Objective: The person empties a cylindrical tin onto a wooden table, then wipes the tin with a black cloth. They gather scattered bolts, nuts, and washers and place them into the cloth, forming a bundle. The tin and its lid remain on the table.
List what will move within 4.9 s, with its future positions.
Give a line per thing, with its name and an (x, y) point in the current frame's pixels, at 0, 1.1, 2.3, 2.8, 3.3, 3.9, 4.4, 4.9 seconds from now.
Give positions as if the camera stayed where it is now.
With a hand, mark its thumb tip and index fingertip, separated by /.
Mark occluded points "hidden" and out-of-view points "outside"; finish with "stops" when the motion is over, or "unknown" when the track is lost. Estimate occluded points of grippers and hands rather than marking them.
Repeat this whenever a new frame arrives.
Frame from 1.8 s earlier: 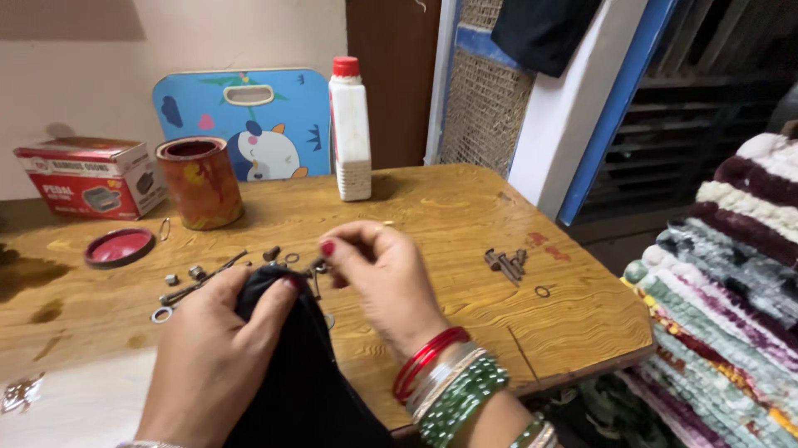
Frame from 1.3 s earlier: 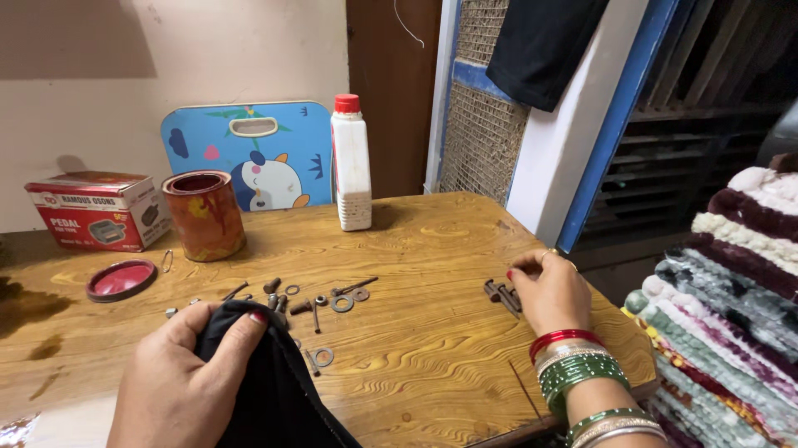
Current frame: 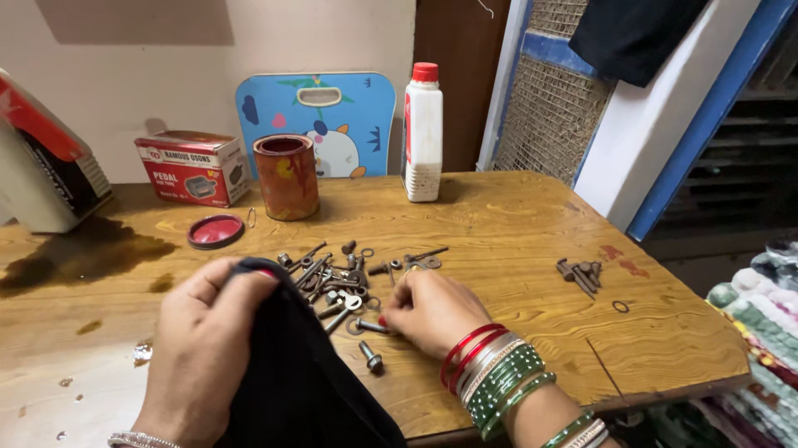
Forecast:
black cloth: (299, 371) (363, 370) (346, 370) (367, 381) (374, 380) (379, 378) (356, 363) (347, 347)
dark metal bolt: hidden hidden (391, 257) hidden hidden hidden (428, 238) hidden
left hand: (258, 277)/(275, 282) (344, 276)/(338, 254) (307, 268)/(309, 264) (355, 286)/(353, 276) (365, 283)/(361, 274) (372, 282)/(366, 265) (303, 262)/(310, 251) (302, 265)/(311, 257)
right hand: (385, 316)/(398, 315) (384, 270)/(379, 272) (412, 248)/(405, 247) (369, 286)/(359, 272) (382, 286)/(373, 275) (390, 265)/(371, 291) (442, 246)/(436, 246) (582, 264)/(590, 259)

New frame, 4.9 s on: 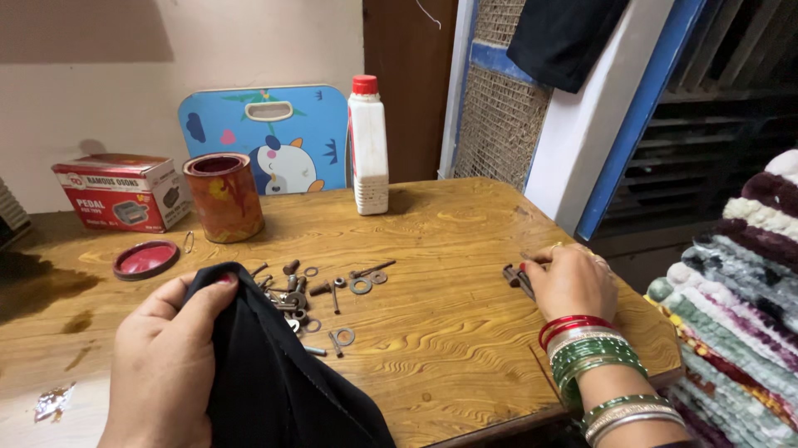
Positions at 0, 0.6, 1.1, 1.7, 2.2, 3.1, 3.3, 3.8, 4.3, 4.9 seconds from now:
black cloth: (277, 371) (226, 390) (200, 415) (313, 401) (278, 403) (281, 400) (269, 402) (277, 396) (311, 399) (288, 397)
shiny silver bolt: hidden (303, 384) hidden hidden (302, 295) (271, 305) (325, 299) (269, 315) (280, 308) (292, 301)
left hand: (223, 287)/(235, 277) (151, 297)/(167, 283) (136, 307)/(151, 294) (290, 297)/(286, 286) (222, 284)/(215, 282) (233, 292)/(223, 291) (217, 304)/(233, 301) (259, 298)/(264, 282) (303, 315)/(302, 297) (257, 294)/(250, 292)
right hand: (527, 263)/(535, 258) (453, 260)/(462, 239) (290, 389)/(314, 376) (323, 290)/(311, 297) (320, 296)/(311, 287) (291, 305)/(284, 289) (340, 286)/(321, 275) (286, 318)/(280, 307) (324, 308)/(315, 289) (312, 308)/(299, 286)

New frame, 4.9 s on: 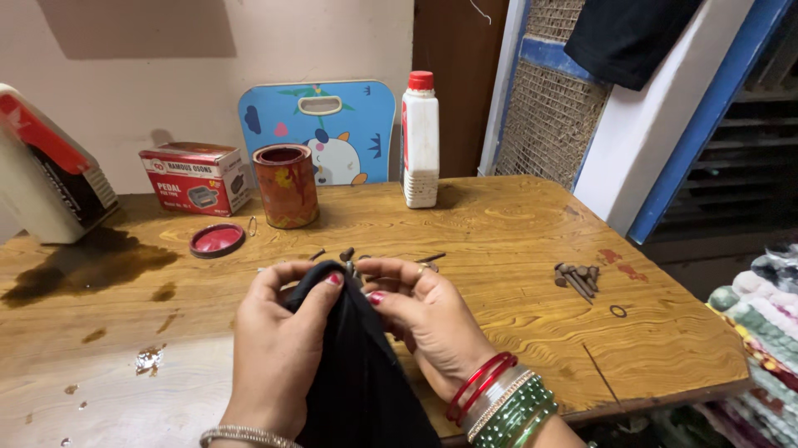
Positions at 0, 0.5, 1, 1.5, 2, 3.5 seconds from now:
black cloth: (355, 373) (373, 377) (383, 372) (381, 374) (387, 380) (342, 339)
shiny silver bolt: (363, 285) (374, 282) (385, 280) hidden hidden hidden
left hand: (329, 276)/(320, 275) (357, 297)/(353, 276) (364, 291)/(358, 264) (371, 302)/(367, 281) (378, 299)/(365, 291) (323, 291)/(312, 271)
right hand: (377, 293)/(363, 272) (383, 288)/(367, 275) (388, 284)/(377, 274) (381, 285)/(374, 275) (398, 290)/(386, 283) (533, 257)/(540, 232)

